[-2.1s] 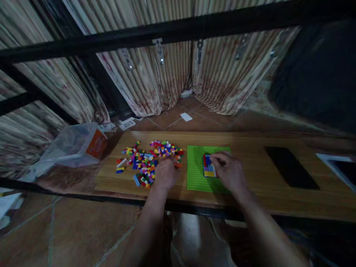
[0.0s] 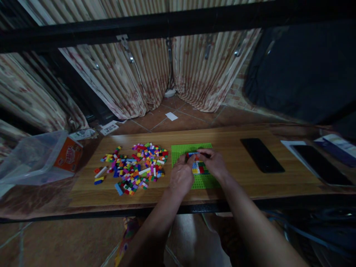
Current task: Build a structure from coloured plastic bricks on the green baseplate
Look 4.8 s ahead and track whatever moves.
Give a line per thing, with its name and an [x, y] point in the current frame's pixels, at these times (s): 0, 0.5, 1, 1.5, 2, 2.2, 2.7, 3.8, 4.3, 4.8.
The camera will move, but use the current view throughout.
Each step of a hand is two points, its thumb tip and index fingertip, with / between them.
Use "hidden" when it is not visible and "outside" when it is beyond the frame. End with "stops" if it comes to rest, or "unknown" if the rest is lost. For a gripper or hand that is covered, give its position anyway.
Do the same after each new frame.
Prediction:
small light blue brick: hidden hidden hidden hidden [158, 171] [163, 162] [169, 156] [169, 158] [169, 162] [169, 165]
left hand: [188, 169]/[195, 155] [191, 171]/[195, 156] [145, 151]/[146, 143] [155, 156]/[159, 154] [154, 156]/[157, 153] [158, 157]/[161, 153] [169, 158]/[168, 153] [167, 155]/[166, 155] [167, 157]/[168, 157] [159, 164]/[163, 163]
right hand: [198, 154]/[196, 151] [198, 155]/[198, 152] [168, 177]/[163, 172] [164, 172]/[160, 173] [159, 173]/[154, 168] [163, 164]/[161, 159] [168, 159]/[167, 155] [171, 155]/[170, 156] [168, 156]/[168, 162] [166, 167]/[162, 163]

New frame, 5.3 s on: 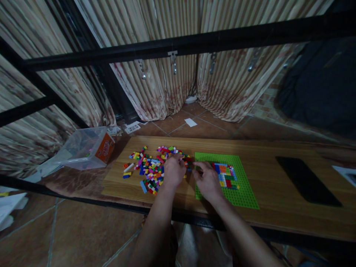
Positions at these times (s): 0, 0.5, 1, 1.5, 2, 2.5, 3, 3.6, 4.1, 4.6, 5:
red brick: hidden hidden [216, 164] [236, 164] [230, 165] [231, 166] [231, 168] stops
left hand: [182, 161]/[185, 158] [190, 161]/[190, 157] [214, 170]/[217, 155] [212, 168]/[213, 157] [214, 171]/[214, 159] [214, 172]/[215, 161] [215, 172]/[216, 162] [227, 180]/[229, 166] [226, 179]/[228, 169] [217, 168]/[219, 156] [166, 147]/[166, 143]
right hand: [195, 171]/[192, 164] [202, 169]/[196, 165] [219, 168]/[212, 160] [239, 168]/[236, 164] [233, 168]/[227, 162] [233, 170]/[228, 165] [231, 172]/[228, 167] [228, 170]/[226, 166] [227, 171]/[225, 167] [244, 157]/[244, 156] [199, 174]/[195, 173]

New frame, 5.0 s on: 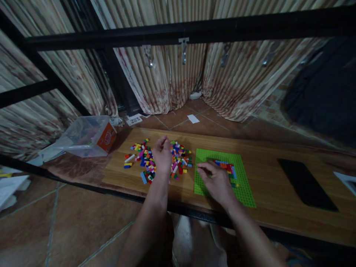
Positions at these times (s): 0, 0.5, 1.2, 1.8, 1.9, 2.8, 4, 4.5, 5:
small white brick: hidden hidden hidden [211, 153] [231, 152] [233, 164] stops
left hand: [168, 140]/[168, 136] [166, 140]/[166, 137] [163, 140]/[162, 137] [175, 142]/[174, 139] [179, 142]/[178, 140] [213, 162]/[214, 160] [210, 162]/[212, 161] stops
right hand: [200, 169]/[195, 168] [181, 174]/[181, 170] [178, 172]/[172, 170] [214, 155]/[210, 155] [236, 155]/[230, 152] [234, 168]/[229, 163] [232, 170]/[230, 164] [233, 168]/[229, 162] [233, 163]/[227, 160]

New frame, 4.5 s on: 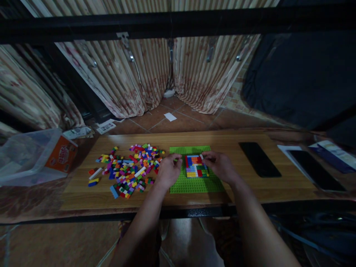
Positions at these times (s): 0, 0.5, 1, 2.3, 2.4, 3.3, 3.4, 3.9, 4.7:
small green brick: hidden hidden hidden hidden hidden hidden [166, 161] [180, 156] [199, 156]
left hand: [181, 160]/[184, 158] [180, 161]/[183, 159] [180, 161]/[183, 159] [152, 159]/[158, 157] [153, 160]/[158, 158] [153, 158]/[158, 155] [154, 158]/[158, 155] [163, 159]/[167, 157] [163, 159]/[167, 158]
right hand: [203, 161]/[200, 156] [203, 156]/[198, 154] [202, 157]/[198, 157] [166, 164]/[162, 165] [164, 164]/[161, 164] [166, 160]/[161, 156] [168, 159]/[163, 155] [180, 155]/[180, 154] [201, 155]/[198, 155]

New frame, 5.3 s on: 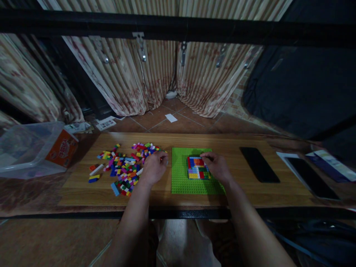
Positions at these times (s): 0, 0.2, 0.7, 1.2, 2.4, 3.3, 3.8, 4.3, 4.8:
small pale brick: hidden hidden hidden hidden hidden [210, 156] [206, 157] [205, 158] [205, 161]
left hand: [166, 158]/[169, 158] [166, 158]/[170, 158] [166, 159]/[169, 157] [157, 156]/[161, 156] [184, 153]/[185, 150] [185, 157]/[186, 153] [187, 160]/[189, 157] [188, 162]/[190, 159] [188, 164]/[191, 159]
right hand: [203, 157]/[199, 157] [204, 156]/[200, 155] [204, 157]/[199, 157] [203, 157]/[199, 158] [196, 155]/[193, 152] [213, 156]/[209, 156] [208, 157]/[203, 156] stops

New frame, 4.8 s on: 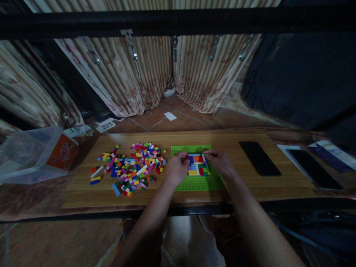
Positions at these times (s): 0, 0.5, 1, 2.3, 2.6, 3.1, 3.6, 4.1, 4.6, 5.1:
small dark green brick: hidden hidden hidden [193, 158] [208, 152] [207, 159] stops
left hand: [187, 162]/[190, 157] [172, 155]/[175, 150] [155, 157]/[159, 154] [193, 161]/[195, 158] [189, 159]/[190, 151] [187, 161]/[187, 155] [188, 161]/[190, 157] [188, 162]/[190, 158] [179, 158]/[182, 153] [158, 164]/[164, 161]
right hand: [204, 154]/[202, 154] [208, 152]/[206, 150] [204, 150]/[203, 150] [194, 159]/[191, 157] [209, 153]/[207, 152] [208, 157]/[206, 160] [208, 156]/[206, 160] [207, 157]/[206, 160] [210, 153]/[209, 157] [209, 152]/[208, 156]

